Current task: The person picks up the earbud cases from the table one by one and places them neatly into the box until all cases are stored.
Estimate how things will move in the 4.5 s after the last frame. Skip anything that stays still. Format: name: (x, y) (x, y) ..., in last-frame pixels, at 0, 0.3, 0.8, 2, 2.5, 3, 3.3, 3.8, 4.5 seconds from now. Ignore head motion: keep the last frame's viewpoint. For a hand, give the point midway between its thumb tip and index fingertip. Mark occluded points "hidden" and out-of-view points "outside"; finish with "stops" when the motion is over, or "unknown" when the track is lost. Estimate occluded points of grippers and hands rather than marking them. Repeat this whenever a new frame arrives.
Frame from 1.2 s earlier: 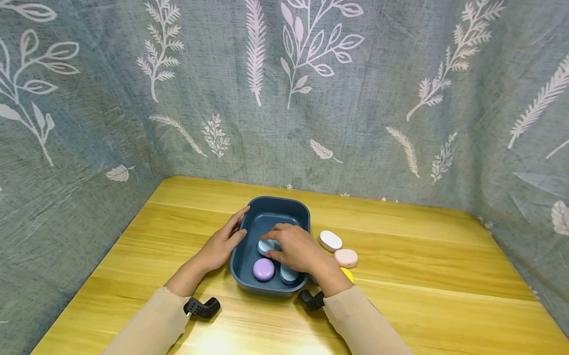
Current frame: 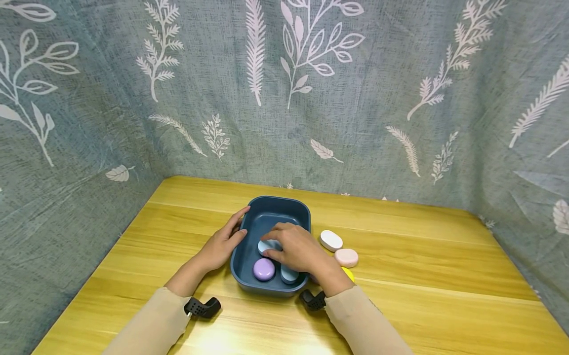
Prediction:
right hand: (269, 245) (270, 244) (274, 242) (292, 237) (302, 235) (312, 229) (319, 226) (323, 226) (326, 231)

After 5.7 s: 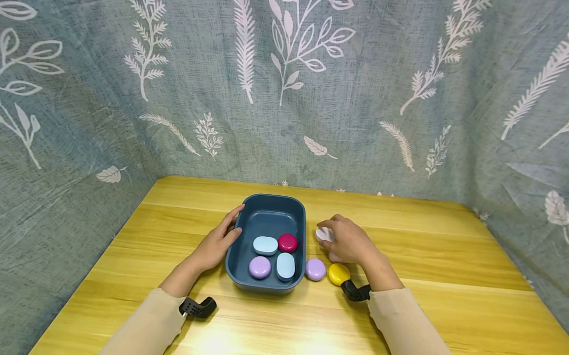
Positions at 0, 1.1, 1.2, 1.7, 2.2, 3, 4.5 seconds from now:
white oval earbud case: (326, 236) (326, 235) (326, 235) (329, 230) (328, 229) (324, 226) (314, 216)
right hand: (324, 232) (325, 232) (325, 231) (329, 227) (328, 224) (325, 222) (316, 213)

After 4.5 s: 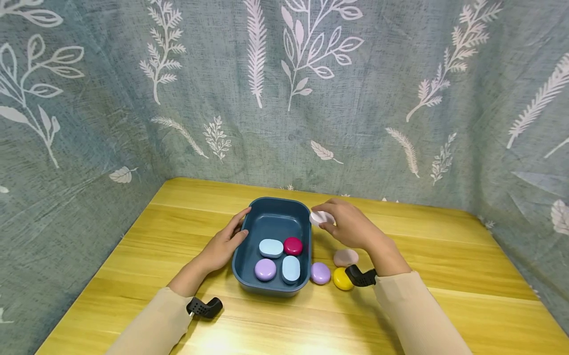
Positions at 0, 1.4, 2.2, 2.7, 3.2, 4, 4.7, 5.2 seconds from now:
white oval earbud case: (321, 219) (310, 215) (302, 216) (298, 217) (296, 219) (294, 223) stops
right hand: (322, 216) (311, 213) (303, 214) (299, 215) (298, 217) (296, 220) stops

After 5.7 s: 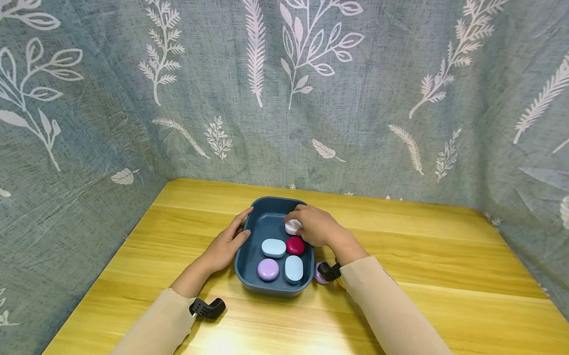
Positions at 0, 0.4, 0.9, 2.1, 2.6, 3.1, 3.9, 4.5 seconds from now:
right hand: (297, 225) (298, 225) (299, 225) (299, 223) (300, 224) (306, 226) (314, 227) (325, 231)

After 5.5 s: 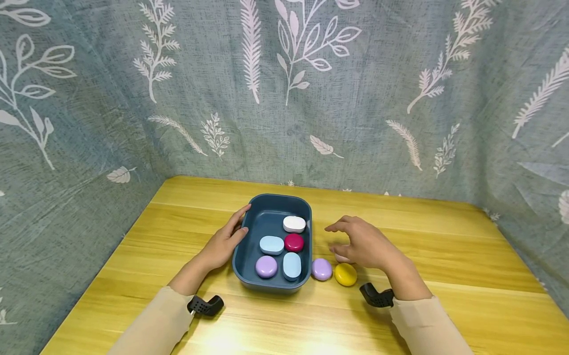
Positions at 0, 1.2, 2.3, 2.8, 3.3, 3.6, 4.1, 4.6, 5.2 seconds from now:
pale pink oval earbud case: (346, 255) (346, 255) (347, 254) (346, 253) (345, 251) (344, 251) (345, 248) (344, 244) (344, 241)
right hand: (333, 238) (343, 248) (342, 249) (343, 250) (342, 247) (342, 247) (343, 243) (342, 239) (342, 238)

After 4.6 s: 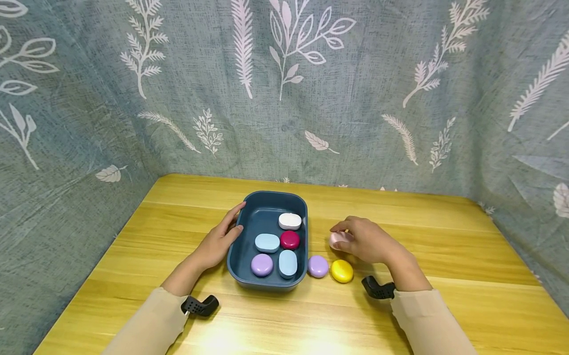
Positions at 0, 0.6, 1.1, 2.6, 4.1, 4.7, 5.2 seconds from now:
pale pink oval earbud case: (340, 241) (341, 238) (340, 238) (339, 238) (338, 235) (335, 231) (332, 228)
right hand: (338, 236) (338, 235) (338, 235) (337, 235) (335, 229) (333, 226) (328, 223)

